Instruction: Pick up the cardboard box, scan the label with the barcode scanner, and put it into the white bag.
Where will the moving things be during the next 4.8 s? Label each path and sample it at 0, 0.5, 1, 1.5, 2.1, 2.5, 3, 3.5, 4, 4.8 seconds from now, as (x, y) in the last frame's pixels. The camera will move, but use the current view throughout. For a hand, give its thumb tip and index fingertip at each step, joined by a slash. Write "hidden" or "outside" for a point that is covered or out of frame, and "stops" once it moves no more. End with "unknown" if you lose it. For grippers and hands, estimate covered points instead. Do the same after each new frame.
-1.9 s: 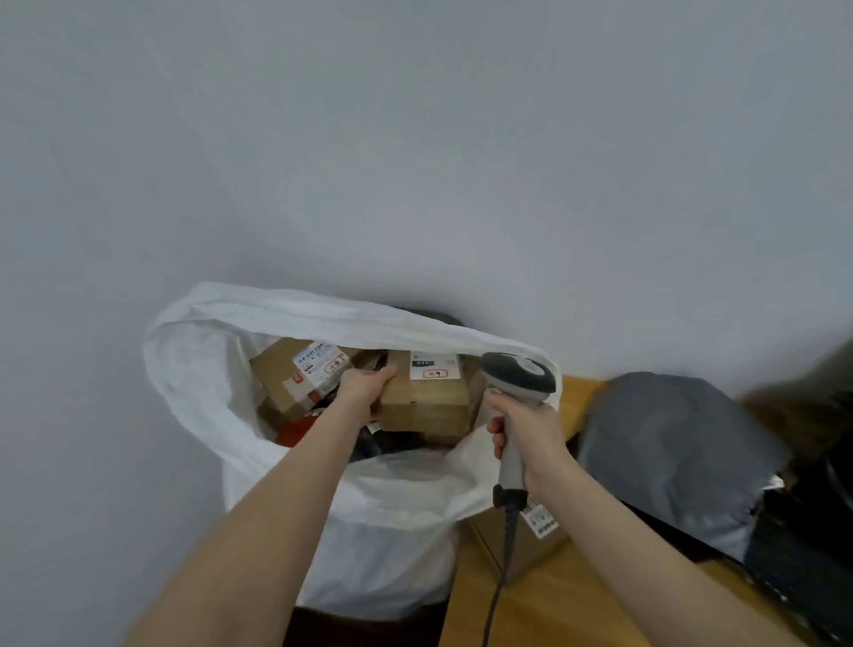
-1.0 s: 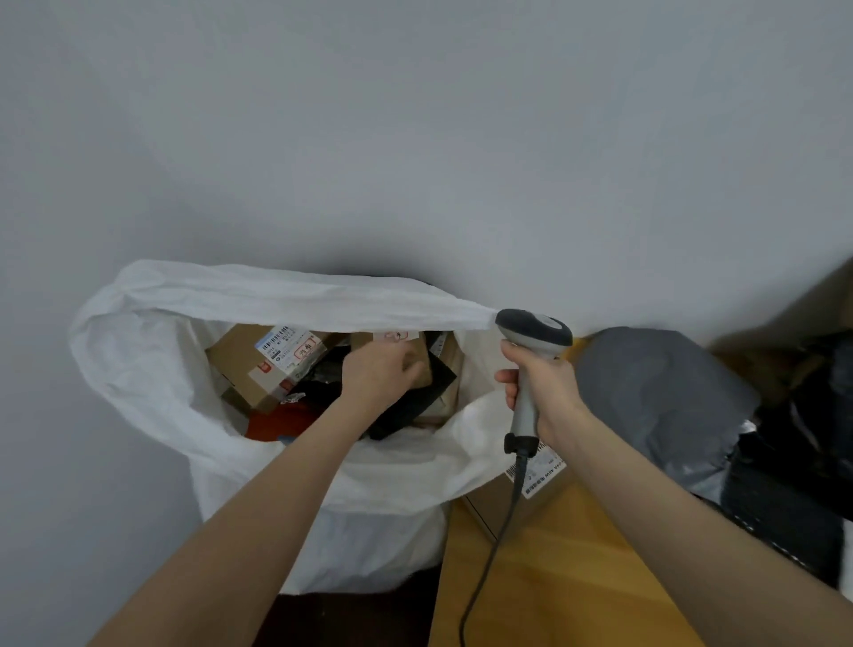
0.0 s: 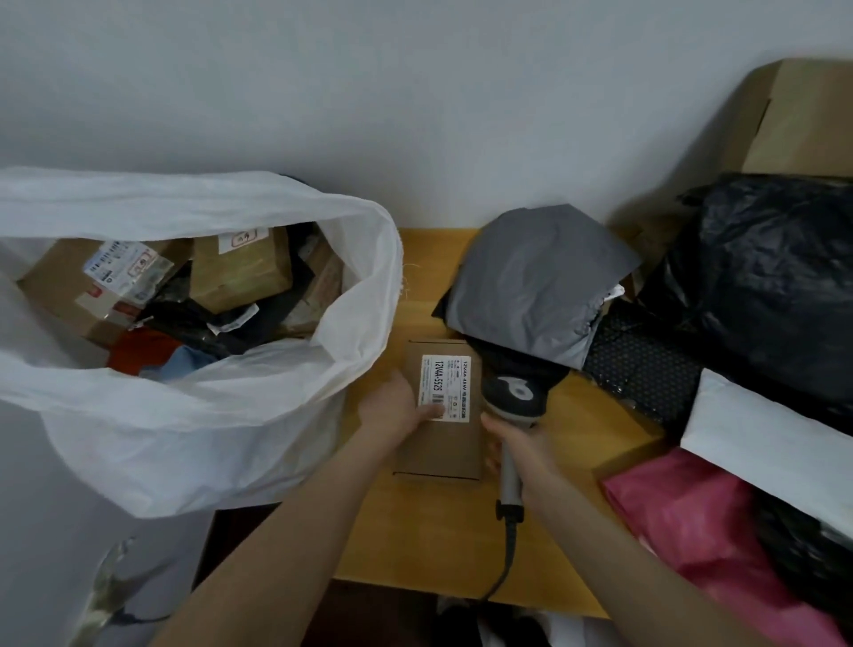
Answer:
gray barcode scanner: (512, 427) (529, 475) (616, 383) (551, 447) (416, 388) (168, 320) (153, 312) (89, 339) (130, 263) (198, 177)
flat cardboard box with white label: (441, 408) (448, 456) (448, 330) (433, 299) (276, 304) (156, 283) (150, 345) (99, 359) (86, 343) (86, 343)
large white woven sack: (187, 398) (187, 398) (187, 398) (187, 398) (187, 398) (187, 398) (170, 421) (154, 423) (168, 416) (167, 395)
left hand: (444, 410)/(399, 382) (444, 405)/(406, 409) (378, 334)/(369, 329) (361, 322)/(351, 317) (157, 325)/(163, 337) outside/(12, 282) outside outside (3, 274)/(33, 254) (67, 187)/(64, 154)
right hand: (474, 413)/(489, 414) (494, 459)/(512, 460) (570, 369)/(576, 366) (495, 446)/(501, 463) (358, 393)/(370, 406) (125, 323)/(138, 331) (107, 334)/(151, 310) (50, 365)/(87, 337) (112, 284)/(114, 276) (179, 185)/(185, 189)

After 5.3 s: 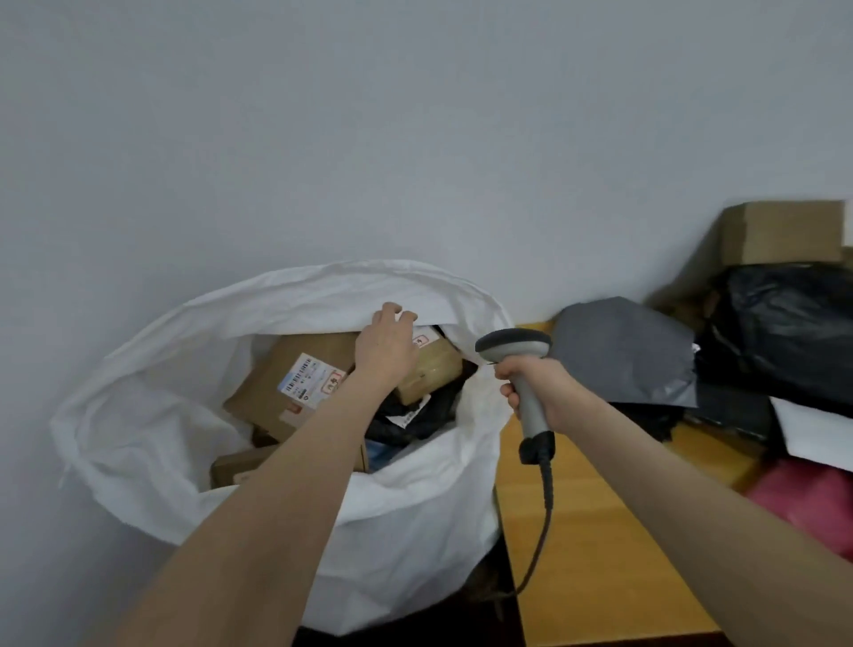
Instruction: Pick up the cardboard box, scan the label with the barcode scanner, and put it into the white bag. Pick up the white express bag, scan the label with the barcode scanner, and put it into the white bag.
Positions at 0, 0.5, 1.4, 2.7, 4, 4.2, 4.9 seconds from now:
gray barcode scanner: (521, 374) (848, 484) outside outside outside outside (533, 375)
white express envelope: outside outside outside (799, 398) (697, 385) (569, 380) (317, 397)
left hand: (409, 339)/(409, 311) (678, 409)/(673, 373) (838, 455)/outside (832, 424)/(820, 421) (790, 425)/(759, 423) (636, 423)/(616, 421) (356, 415)/(313, 418)
right hand: (496, 374)/(499, 378) (796, 467)/(816, 483) outside outside outside outside (508, 383)/(509, 385)

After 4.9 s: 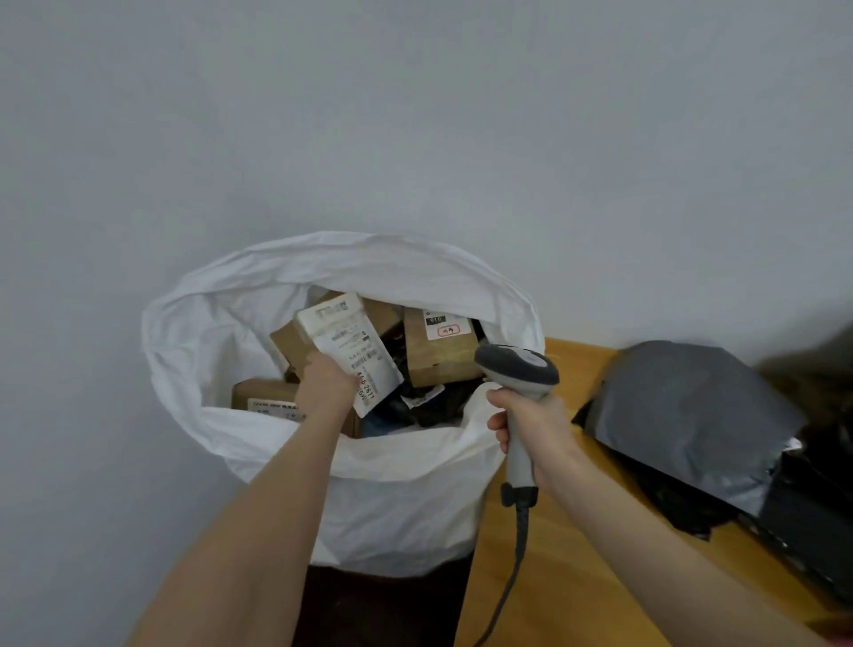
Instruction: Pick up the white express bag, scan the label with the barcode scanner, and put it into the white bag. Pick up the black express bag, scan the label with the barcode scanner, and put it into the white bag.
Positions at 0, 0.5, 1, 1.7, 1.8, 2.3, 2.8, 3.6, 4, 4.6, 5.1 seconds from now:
gray barcode scanner: (518, 398) (688, 469) outside outside outside outside outside outside outside outside outside
white express envelope: (349, 351) (362, 372) stops
left hand: (358, 377)/(322, 367) (478, 363)/(463, 323) outside outside outside outside outside outside outside/(839, 535) outside/(822, 531) outside
right hand: (488, 396)/(490, 399) (643, 456)/(646, 467) outside outside outside outside outside outside outside outside outside

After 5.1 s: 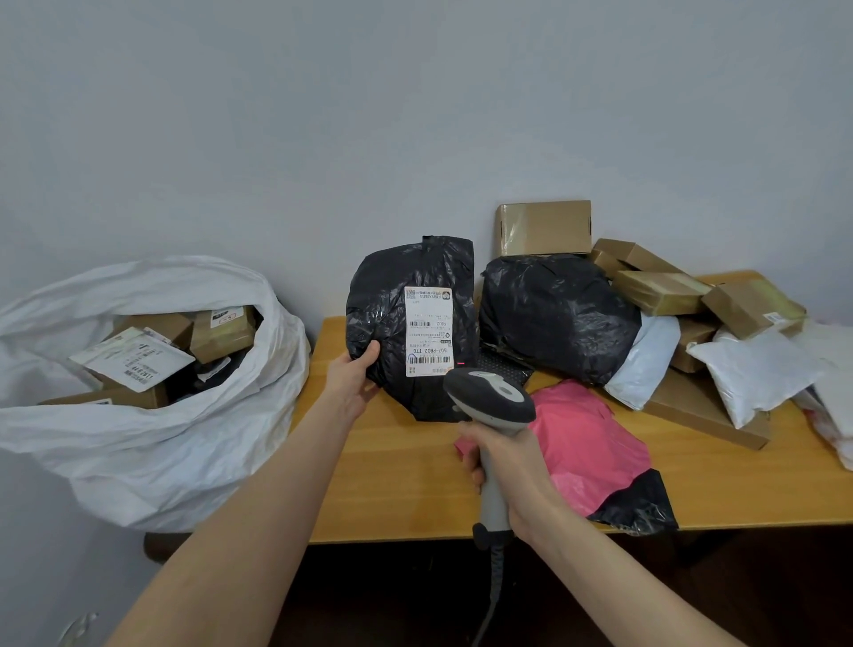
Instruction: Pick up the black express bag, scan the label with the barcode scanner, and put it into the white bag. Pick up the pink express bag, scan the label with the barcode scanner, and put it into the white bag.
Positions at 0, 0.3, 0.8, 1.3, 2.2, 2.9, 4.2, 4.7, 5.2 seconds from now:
gray barcode scanner: (492, 430) (487, 430) (444, 413) (345, 335) (172, 310) (265, 329) (661, 455) (631, 382) (630, 362)
black express bag with white label: (412, 327) (412, 328) (392, 322) (303, 324) (120, 345) (139, 342) stops
pink express bag: (584, 444) (584, 444) (584, 444) (584, 444) (584, 444) (584, 444) (554, 385) (544, 330) (538, 335)
left hand: (382, 344)/(378, 342) (380, 344)/(377, 341) (358, 335)/(355, 332) (260, 331)/(260, 331) (96, 341)/(41, 339) (208, 306)/(213, 289) (535, 367)/(535, 372) (481, 311)/(489, 320) (483, 301)/(476, 307)
right hand: (455, 429)/(458, 440) (454, 435)/(459, 450) (412, 416)/(418, 426) (317, 338)/(320, 341) (155, 317)/(156, 318) (248, 329)/(249, 331) (631, 436)/(632, 446) (592, 357)/(601, 351) (588, 371)/(602, 361)

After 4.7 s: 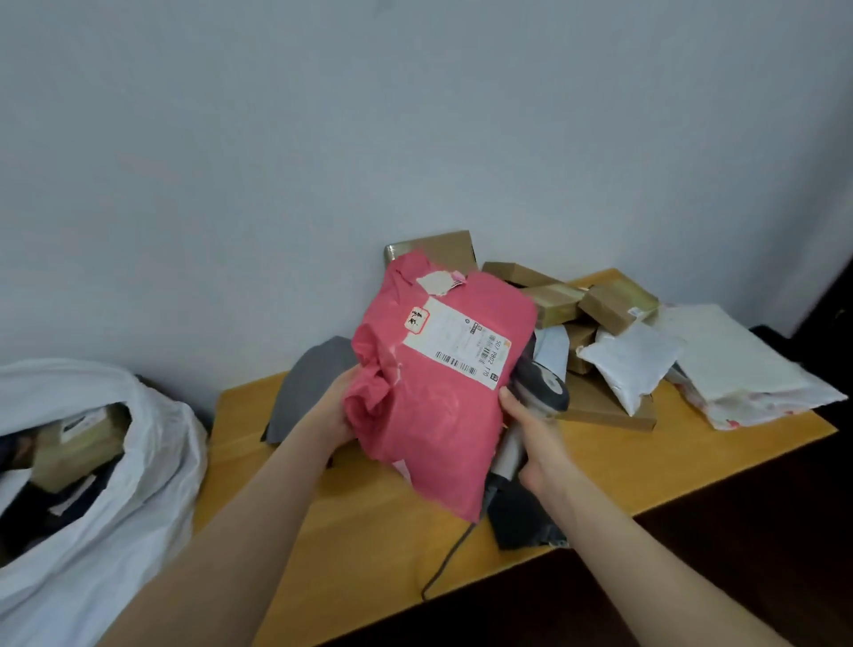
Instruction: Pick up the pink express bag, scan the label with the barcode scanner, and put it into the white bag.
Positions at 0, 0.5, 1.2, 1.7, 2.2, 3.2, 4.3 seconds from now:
gray barcode scanner: (530, 407) (525, 388) (463, 384) (423, 381) (439, 379) (417, 388) (429, 393)
pink express bag: (440, 378) (420, 382) (378, 371) (415, 409) (413, 418) (394, 391) (393, 392)
left hand: (378, 365)/(387, 373) (374, 358)/(369, 364) (378, 395)/(366, 398) (377, 379)/(352, 361) (369, 376)/(358, 377) (338, 384)/(332, 386) (342, 388)/(339, 389)
right hand: (491, 391)/(499, 382) (491, 406)/(501, 394) (433, 386)/(439, 386) (398, 386)/(409, 378) (414, 377)/(420, 376) (387, 397)/(395, 408) (398, 398)/(403, 408)

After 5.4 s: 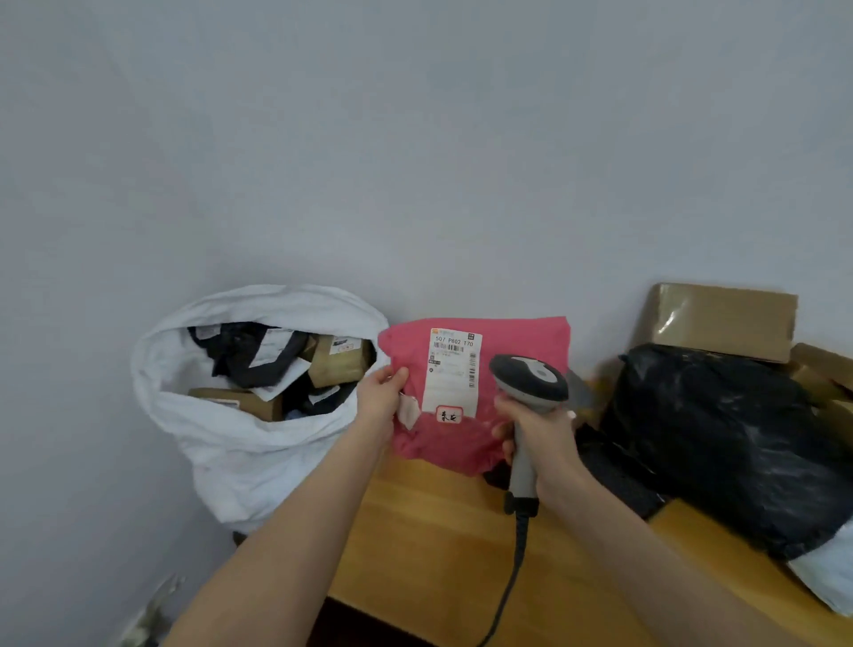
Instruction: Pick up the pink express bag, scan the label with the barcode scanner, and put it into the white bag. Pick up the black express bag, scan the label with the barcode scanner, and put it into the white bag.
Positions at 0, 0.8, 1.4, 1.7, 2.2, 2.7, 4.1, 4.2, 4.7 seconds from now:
gray barcode scanner: (528, 411) (307, 344) (320, 336) (332, 348) (420, 398) (668, 561) outside outside outside
pink express bag: (473, 390) (298, 364) (292, 357) (292, 355) (288, 342) stops
small flat black express bag: outside outside outside outside outside outside (839, 579) (851, 571) (820, 521)
left hand: (407, 375)/(409, 374) (226, 332)/(224, 336) (274, 353)/(299, 338) (291, 358)/(299, 338) (363, 349)/(370, 326) (573, 479)/(583, 454) outside outside (820, 522)/(818, 515)
right hand: (492, 405)/(494, 415) (288, 343)/(292, 345) (302, 331)/(309, 334) (314, 342)/(317, 349) (400, 383)/(400, 392) (636, 528)/(635, 542) outside outside outside

